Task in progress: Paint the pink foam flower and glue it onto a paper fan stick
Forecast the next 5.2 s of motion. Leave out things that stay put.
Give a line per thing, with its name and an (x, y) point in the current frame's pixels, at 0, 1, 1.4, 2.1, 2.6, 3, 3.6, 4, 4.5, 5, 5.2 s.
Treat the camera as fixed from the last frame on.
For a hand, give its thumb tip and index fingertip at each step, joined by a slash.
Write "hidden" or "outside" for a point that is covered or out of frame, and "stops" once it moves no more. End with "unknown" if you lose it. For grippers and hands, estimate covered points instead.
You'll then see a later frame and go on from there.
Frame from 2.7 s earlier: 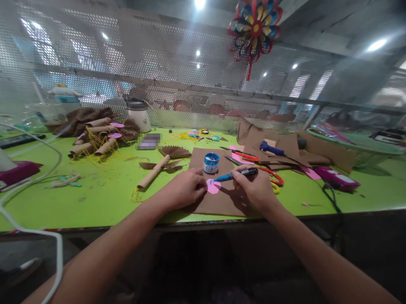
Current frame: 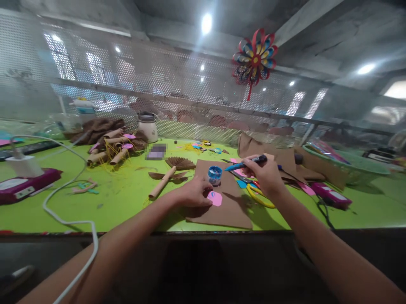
blue and black marker pen: (246, 164) (224, 165) (236, 159) (232, 184) stops
right hand: (244, 161)/(243, 164) (218, 166)/(226, 170) (234, 153)/(237, 161) (230, 179)/(231, 186) stops

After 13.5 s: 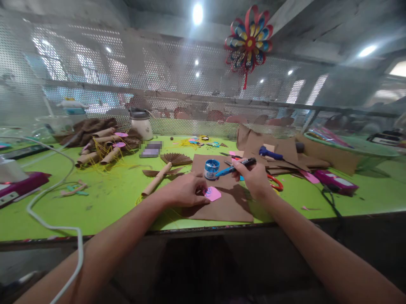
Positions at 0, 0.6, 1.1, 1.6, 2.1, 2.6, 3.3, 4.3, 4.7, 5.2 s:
blue and black marker pen: (235, 167) (219, 158) (238, 152) (228, 175) (227, 176) (227, 176) (228, 176) (229, 178) (229, 178) (233, 173)
right hand: (233, 162)/(234, 168) (214, 157)/(220, 164) (236, 148)/(238, 155) (225, 170)/(227, 179) (223, 172)/(225, 179) (224, 172)/(225, 178) (225, 172)/(225, 178) (225, 174)/(227, 181) (225, 173)/(226, 182) (230, 167)/(232, 176)

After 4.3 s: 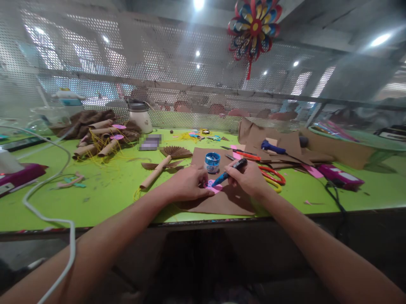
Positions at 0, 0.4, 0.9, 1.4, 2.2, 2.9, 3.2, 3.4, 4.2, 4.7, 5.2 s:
blue and black marker pen: (229, 172) (229, 172) (233, 166) (241, 164) (242, 162) (247, 156) (226, 148) (221, 150) (230, 168) (225, 172) (225, 172)
left hand: (215, 193)/(207, 185) (215, 193)/(206, 185) (214, 193)/(206, 185) (210, 190)/(206, 183) (215, 194)/(220, 174) (214, 192)/(210, 174) (198, 187)/(201, 182) (197, 190)/(201, 191) stops
right hand: (225, 167)/(227, 175) (225, 166)/(226, 176) (231, 161)/(232, 170) (241, 157)/(242, 165) (244, 155)/(244, 161) (249, 149)/(248, 153) (223, 142)/(227, 150) (214, 151)/(221, 156) (229, 161)/(230, 169) (223, 166)/(224, 174) (222, 167)/(223, 174)

